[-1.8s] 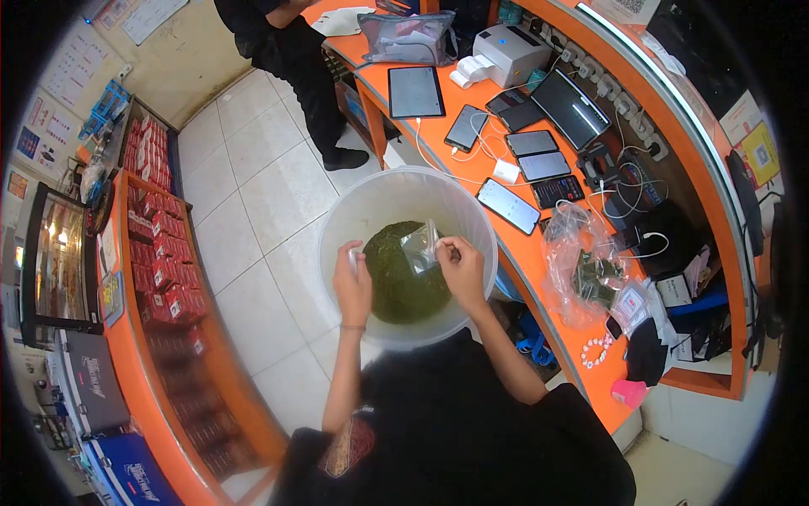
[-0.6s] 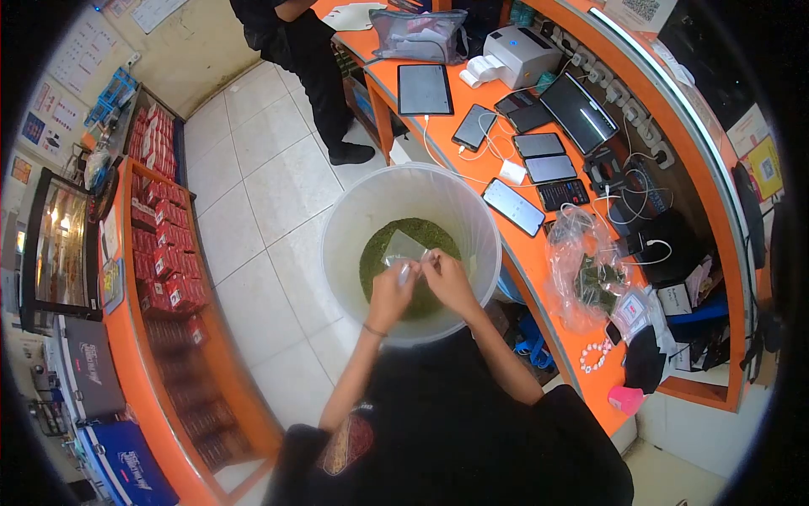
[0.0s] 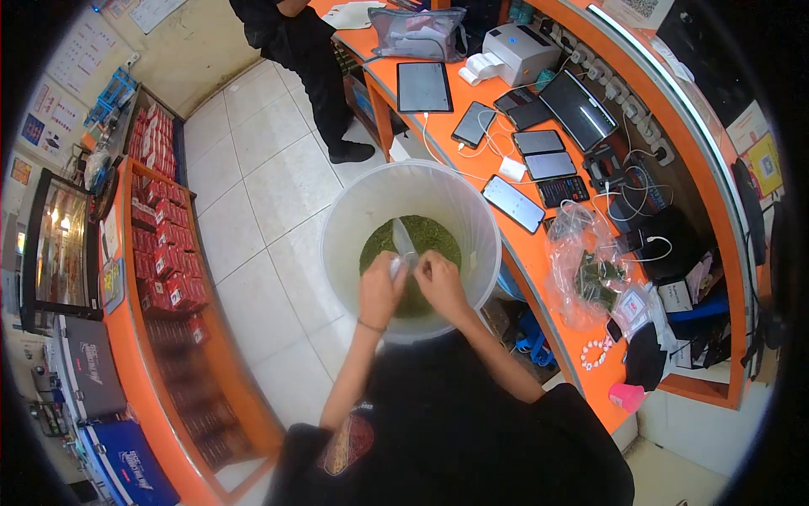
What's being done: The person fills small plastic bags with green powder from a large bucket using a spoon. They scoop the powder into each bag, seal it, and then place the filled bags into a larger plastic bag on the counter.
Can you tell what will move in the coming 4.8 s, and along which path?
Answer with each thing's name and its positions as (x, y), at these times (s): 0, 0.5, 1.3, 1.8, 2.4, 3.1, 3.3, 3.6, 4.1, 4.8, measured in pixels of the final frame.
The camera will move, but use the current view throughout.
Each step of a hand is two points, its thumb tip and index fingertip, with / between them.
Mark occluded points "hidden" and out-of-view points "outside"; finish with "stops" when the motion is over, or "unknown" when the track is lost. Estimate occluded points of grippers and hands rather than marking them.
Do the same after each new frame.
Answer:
black long-handled spoon: (425, 257) (419, 258) (391, 236) (416, 235) (454, 234) (412, 250) (430, 241) (453, 230) (427, 224) (424, 229)
bunch of empty small plastic bags: (394, 268) (397, 269) (335, 269) (335, 267) (341, 257) (377, 254) (376, 254) (382, 258) (373, 264) (377, 262)
small clear zip bag: (403, 240) (391, 249) (353, 262) (344, 256) (350, 245) (388, 242) (388, 242) (395, 246) (395, 255) (406, 260)
left hand: (403, 262)/(394, 259) (406, 262)/(396, 261) (371, 256)/(338, 232) (364, 250)/(332, 226) (371, 241)/(335, 219) (410, 249)/(370, 213) (407, 249)/(366, 214) (411, 258)/(373, 216) (395, 254)/(391, 249) (396, 245)/(396, 247)
right hand: (416, 263)/(422, 257) (415, 255)/(419, 244) (389, 214)/(394, 220) (360, 282)/(357, 273) (474, 211)/(466, 222) (432, 294)/(432, 281) (442, 275)/(442, 260) (427, 263)/(417, 251) (409, 250)/(409, 242) (413, 249)/(416, 244)

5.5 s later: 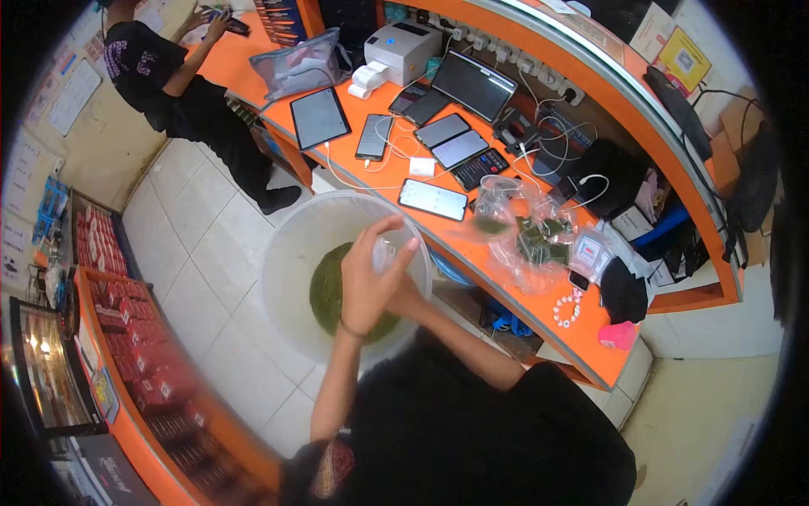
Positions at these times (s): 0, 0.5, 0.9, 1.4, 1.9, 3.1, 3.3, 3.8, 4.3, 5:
black long-handled spoon: hidden hidden hidden hidden hidden (358, 282) (351, 281) (306, 279) (335, 318) (329, 313)
bunch of empty small plastic bags: (382, 254) (336, 292) (323, 306) (317, 298) (320, 303) (323, 311) (317, 313) (276, 320) stops
small clear zip bag: hidden hidden (338, 271) (340, 276) (329, 284) (333, 290) (326, 295) (283, 303) stops
left hand: (406, 237)/(396, 217) (337, 275)/(328, 254) (321, 290)/(320, 270) (332, 281)/(333, 279) (339, 289)/(337, 290) (347, 300)/(321, 272) (340, 305)/(311, 276) (299, 299)/(263, 290) (296, 298)/(258, 290) (299, 297)/(264, 288)
right hand: (362, 279)/(368, 274) (347, 280)/(347, 278) (348, 268)/(348, 269) (348, 274)/(350, 273) (341, 288)/(351, 284) (342, 285)/(342, 269) (334, 290)/(331, 277) (299, 282)/(307, 284) (325, 309)/(331, 314) (325, 317)/(336, 318)

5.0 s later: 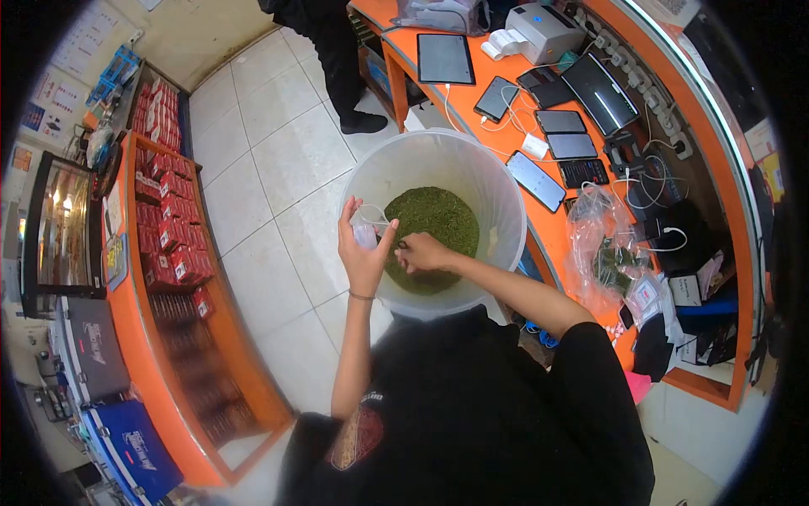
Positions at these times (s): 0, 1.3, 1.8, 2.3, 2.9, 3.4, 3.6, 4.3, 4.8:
black long-handled spoon: (403, 248) (429, 221) (488, 210) (457, 226) (452, 220) (471, 243) hidden hidden hidden
bunch of empty small plastic bags: (364, 235) (398, 222) (410, 232) (404, 238) (391, 234) (361, 224) (439, 191) hidden hidden
small clear zip bag: (374, 218) (408, 213) (422, 222) (425, 232) (429, 229) (400, 221) (492, 234) (656, 267) hidden
left hand: (394, 219)/(357, 197) (429, 220)/(382, 177) (433, 236)/(401, 184) (427, 228)/(423, 227) (418, 220)/(418, 222) (384, 207)/(382, 207) (471, 180)/(466, 183) (654, 270)/(659, 258) (641, 273)/(644, 263)
right hand: (398, 251)/(408, 256) (452, 269)/(449, 257) (461, 240)/(452, 225) (438, 234)/(438, 225) (443, 226)/(446, 225) (464, 243)/(468, 240) (461, 266)/(462, 259) (449, 266)/(445, 238) (439, 257)/(435, 228)

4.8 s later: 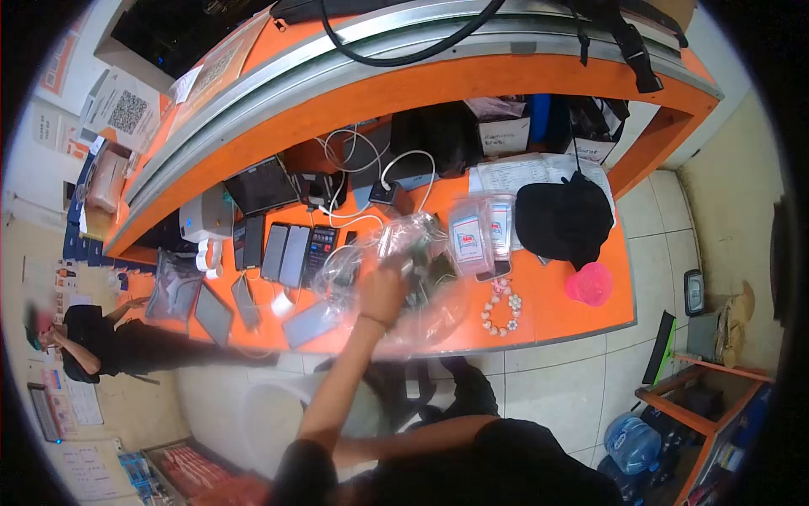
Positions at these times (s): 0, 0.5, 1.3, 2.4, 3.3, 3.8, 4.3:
large translucent bucket of green powder: (293, 428) (293, 428) (294, 441) (297, 440) (318, 447) (338, 444) (379, 417)
black long-handled spoon: hidden hidden hidden (319, 425) (356, 433) (380, 436) (382, 430)
bunch of empty small plastic bags: hidden (419, 230) hidden (277, 481) (287, 483) (303, 479) hidden
large clear plastic bag of filled packets: (404, 285) (402, 285) (392, 279) (386, 291) stops
left hand: (412, 270)/(404, 256) (433, 227)/(424, 219) (428, 322)/(420, 304) (278, 473)/(271, 476) (289, 473)/(284, 472) (303, 469)/(299, 466) (335, 418)/(339, 420)
right hand: (307, 463)/(291, 451) (317, 460)/(301, 449) (323, 430)/(316, 432) (308, 411)/(282, 398) (350, 435)/(327, 416) (381, 426)/(360, 406) (386, 425)/(377, 397)

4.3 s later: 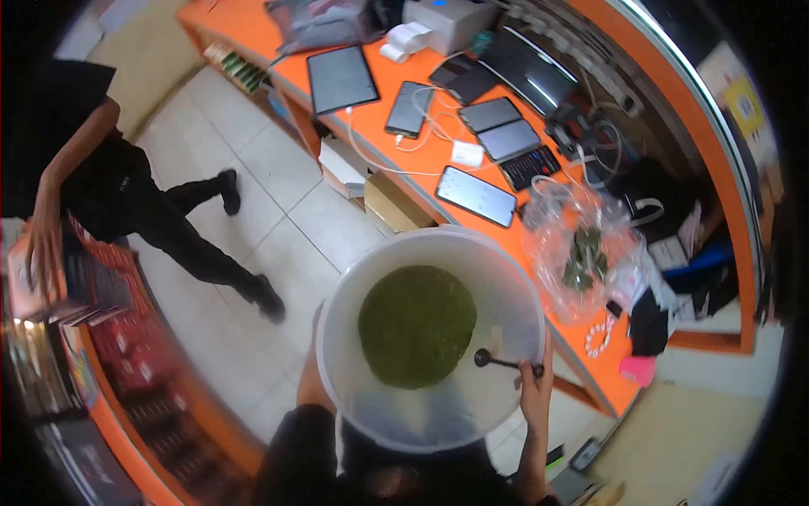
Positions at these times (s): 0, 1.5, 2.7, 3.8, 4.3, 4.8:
large translucent bucket of green powder: (430, 338) (438, 362) stops
black long-handled spoon: (507, 363) (531, 393) (485, 419) hidden (471, 410) (452, 336)
bunch of empty small plastic bags: hidden (286, 416) (401, 389) (408, 387) (414, 414) (366, 390)
small clear zip bag: hidden hidden (477, 357) (432, 367) (424, 387) (391, 373)
left hand: (331, 291)/(326, 295) (293, 406)/(246, 361) (408, 374)/(405, 352) (434, 384)/(422, 378) (441, 413)/(442, 379) (411, 383)/(376, 344)
right hand: (525, 361)/(544, 327) (529, 414)/(528, 406) (473, 378)/(472, 376) (443, 397)/(454, 389) (446, 393)/(456, 385) (443, 335)/(444, 331)

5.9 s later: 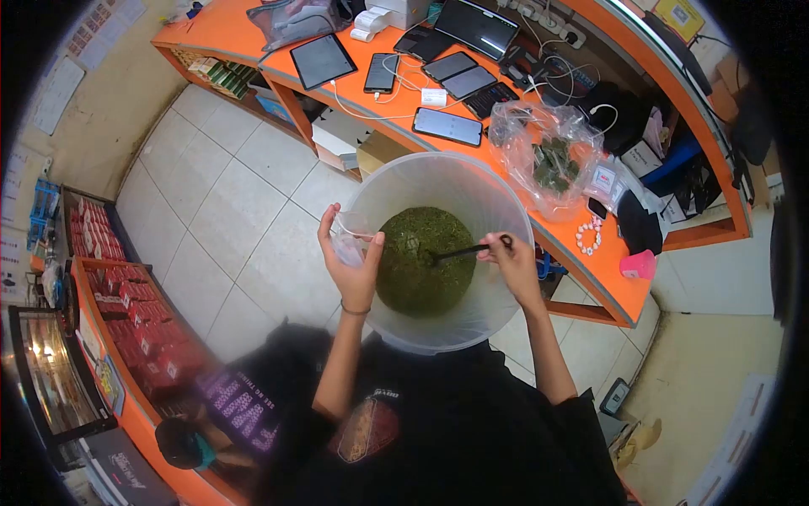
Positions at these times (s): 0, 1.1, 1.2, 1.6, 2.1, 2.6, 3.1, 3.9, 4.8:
black long-handled spoon: (465, 250) (459, 250) (467, 243) (495, 226) (436, 254) hidden hidden (458, 294) (457, 297)
bunch of empty small plastic bags: (346, 249) (353, 242) (353, 242) (377, 243) (389, 249) (401, 255) (407, 255) (378, 244) (386, 250)
small clear zip bag: (358, 231) (364, 223) (364, 222) (394, 227) (400, 237) (416, 241) (420, 241) (419, 243) (416, 253)
left hand: (381, 231)/(330, 203) (385, 225)/(340, 197) (386, 225)/(342, 199) (410, 233)/(356, 194) (421, 246)/(375, 199) (426, 254)/(390, 201) (429, 256)/(403, 201) (400, 229)/(401, 228) (410, 237)/(408, 235)
right hand: (497, 227)/(487, 236) (483, 221)/(475, 229) (500, 216)/(491, 224) (542, 221)/(530, 222) (466, 294)/(472, 284) (464, 265)/(451, 248) (434, 255)/(426, 245) (438, 235)/(438, 234) (427, 240)/(427, 237)

